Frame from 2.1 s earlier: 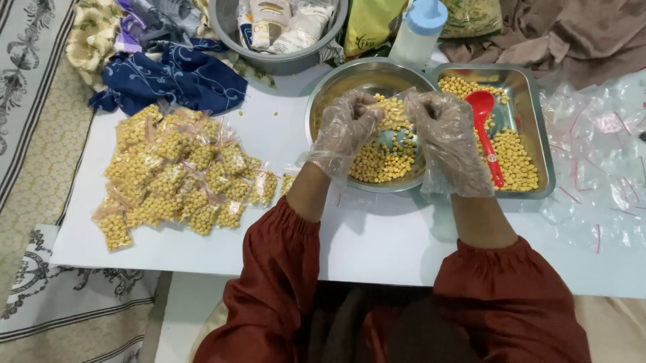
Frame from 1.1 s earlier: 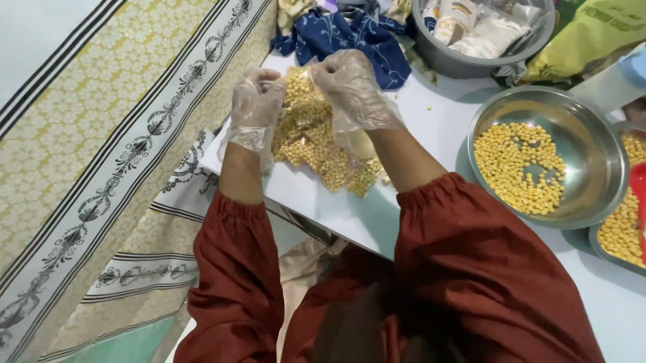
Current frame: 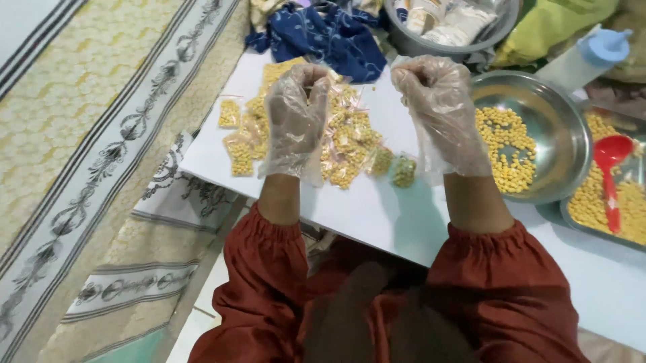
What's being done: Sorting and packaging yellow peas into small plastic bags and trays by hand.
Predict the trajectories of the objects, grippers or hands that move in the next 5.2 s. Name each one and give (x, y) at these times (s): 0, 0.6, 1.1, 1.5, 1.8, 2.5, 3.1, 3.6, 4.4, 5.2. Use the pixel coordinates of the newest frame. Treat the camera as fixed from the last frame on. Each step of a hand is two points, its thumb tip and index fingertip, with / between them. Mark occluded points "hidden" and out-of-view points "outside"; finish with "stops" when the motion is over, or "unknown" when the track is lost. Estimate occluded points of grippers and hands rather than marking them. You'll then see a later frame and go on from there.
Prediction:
small clear zip bag: hidden hidden hidden outside outside outside (575, 87) (575, 94) (570, 108) (555, 105)
left hand: (318, 82)/(325, 81) outside outside outside outside outside (549, 91)/(565, 83) (573, 81)/(578, 80) (550, 113)/(553, 115) (550, 99)/(551, 104)
right hand: (398, 76)/(401, 93) outside outside outside outside outside (585, 100)/(603, 70) (582, 106)/(581, 93) (574, 105)/(582, 79) (572, 92)/(576, 81)

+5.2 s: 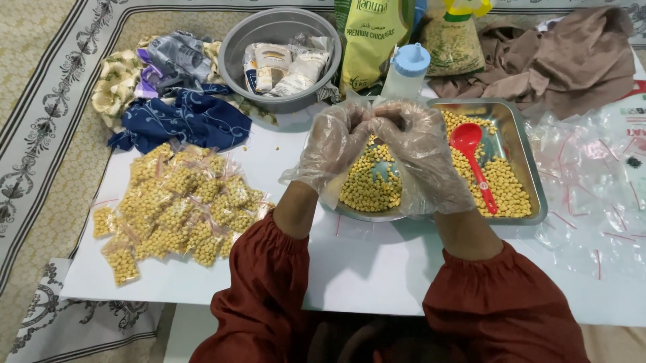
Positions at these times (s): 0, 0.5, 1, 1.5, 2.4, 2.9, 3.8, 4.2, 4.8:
small clear zip bag: (371, 126) (377, 127) (373, 129) (375, 127) (380, 132) (384, 131) (389, 128) (381, 134) (371, 136)
left hand: (368, 120)/(373, 123) (376, 122)/(378, 126) (368, 115)/(369, 124) (366, 118)/(376, 113) (373, 126)/(380, 121) (380, 123)/(373, 101) (397, 131)/(386, 122) (377, 122)/(377, 124) (362, 126)/(367, 126)
right hand: (372, 114)/(373, 102) (383, 115)/(381, 102) (378, 118)/(374, 106) (385, 122)/(378, 108) (383, 123)/(375, 112) (395, 119)/(385, 114) (396, 120)/(391, 117) (379, 129)/(368, 126) (367, 145)/(376, 143)

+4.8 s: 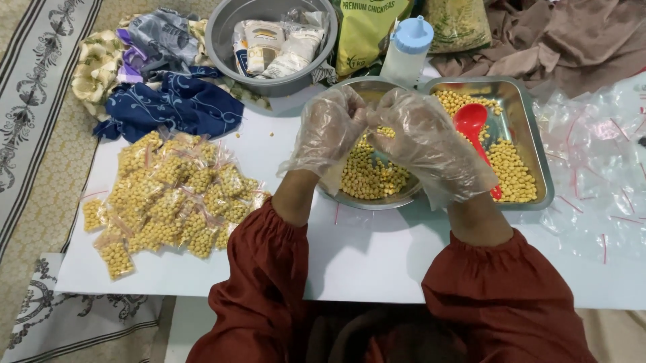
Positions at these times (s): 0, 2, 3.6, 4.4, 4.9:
small clear zip bag: (369, 119) (352, 127) (353, 129) (355, 127) (375, 132)
left hand: (360, 108)/(365, 108) (347, 129)/(346, 114) (352, 134)/(346, 125) (364, 143)/(365, 135) (383, 148)/(380, 132)
right hand: (365, 129)/(374, 127) (386, 141)/(381, 133) (396, 135)/(387, 110) (385, 160)/(392, 131) (387, 126)/(378, 121)

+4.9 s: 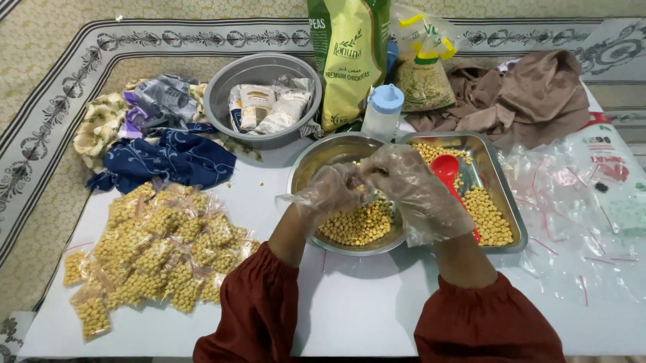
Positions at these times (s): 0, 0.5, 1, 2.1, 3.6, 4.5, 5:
small clear zip bag: (358, 185) (338, 181) (360, 182) (339, 184) (361, 184) (362, 186) (350, 181)
left hand: (368, 199)/(364, 183) (341, 176)/(331, 173) (372, 195)/(369, 179) (344, 186)/(340, 178) (377, 204)/(372, 184) (374, 207)/(372, 183) (360, 205)/(349, 186)
right hand: (367, 180)/(360, 175) (356, 221)/(354, 203) (384, 211)/(386, 185) (364, 223)/(367, 198) (357, 170)/(353, 160) (368, 180)/(366, 160) (376, 197)/(364, 195)

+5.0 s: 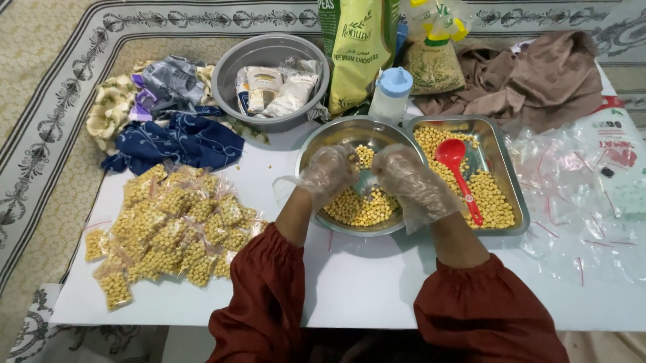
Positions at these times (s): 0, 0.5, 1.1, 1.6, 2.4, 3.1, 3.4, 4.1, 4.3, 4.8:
small clear zip bag: (354, 162) (340, 159) (366, 171) (355, 165) (348, 167) (353, 150) (355, 161) (365, 158) stops
left hand: (363, 186)/(353, 167) (331, 155)/(319, 149) (383, 193)/(380, 170) (363, 177)/(355, 162) (350, 178)/(348, 160) (345, 144)/(355, 148) (352, 177)/(352, 165) (373, 170)/(365, 154) (365, 173)/(355, 154) (369, 162)/(370, 144)
right hand: (379, 178)/(368, 177) (367, 185)/(364, 170) (368, 163)/(364, 151) (373, 185)/(367, 180) (376, 200)/(370, 197) (381, 189)/(381, 166) (378, 190)/(374, 188) (366, 161)/(360, 158) (373, 143)/(373, 145) (373, 138)/(369, 133)

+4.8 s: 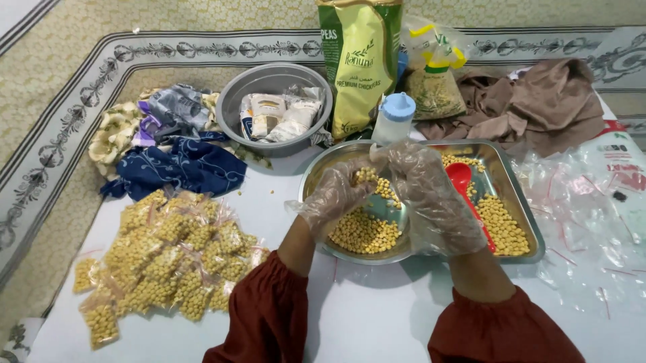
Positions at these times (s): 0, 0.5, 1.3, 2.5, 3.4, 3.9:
small clear zip bag: (365, 178) (350, 176) (354, 184) (369, 187) stops
left hand: (371, 187)/(372, 169) (355, 185)/(357, 173) (328, 179)/(331, 180) (382, 203)/(377, 185) (367, 168)/(372, 167) (370, 168)/(373, 168)
right hand: (376, 162)/(372, 157) (356, 207)/(348, 206) (368, 207)/(365, 196) (379, 172)/(370, 166) (377, 178)/(371, 168) (371, 173)/(365, 156)

